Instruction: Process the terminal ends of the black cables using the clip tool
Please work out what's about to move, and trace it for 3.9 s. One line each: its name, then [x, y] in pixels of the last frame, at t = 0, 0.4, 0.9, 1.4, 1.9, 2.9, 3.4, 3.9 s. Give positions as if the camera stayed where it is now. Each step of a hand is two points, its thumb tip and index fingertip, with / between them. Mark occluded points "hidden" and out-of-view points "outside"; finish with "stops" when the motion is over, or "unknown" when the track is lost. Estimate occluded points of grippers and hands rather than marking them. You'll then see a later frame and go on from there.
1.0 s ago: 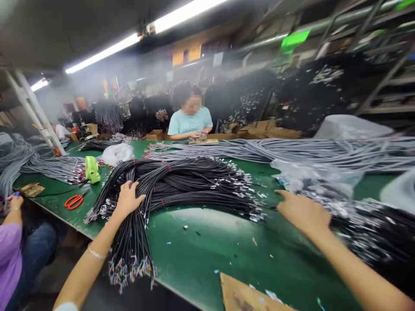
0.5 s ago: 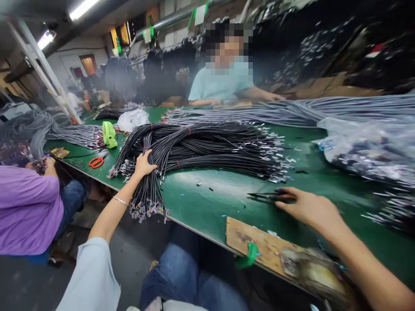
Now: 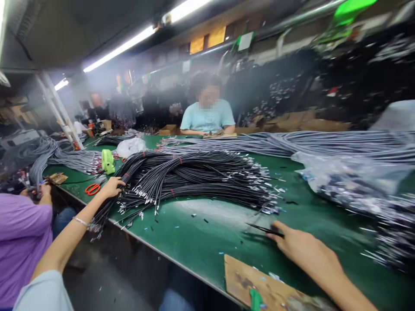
black clipping tool: [267, 230] [265, 225] [269, 226] [282, 205] [256, 198] [257, 205] [250, 204] [251, 205]
black cable bundle with red ties: [162, 169] [166, 166] [144, 160] [137, 186] [142, 186] stops
long black cable bundle: [120, 183] [132, 167] stops
single black cable: hidden hidden hidden [183, 204] [210, 201] [217, 203] [216, 196] [216, 197]
left hand: [125, 185]/[125, 183] [172, 162]/[170, 155] [154, 160]/[159, 154] [188, 209]/[193, 202] [226, 199]/[229, 199] [232, 206]/[237, 205] [228, 195]/[230, 201] [230, 199]/[232, 201]
right hand: [270, 229]/[267, 233] [273, 228]/[270, 230] [276, 229]/[274, 232] [283, 210]/[271, 202] [245, 195]/[240, 196] [240, 199]/[240, 208] [240, 196]/[230, 195] [238, 194]/[228, 199]

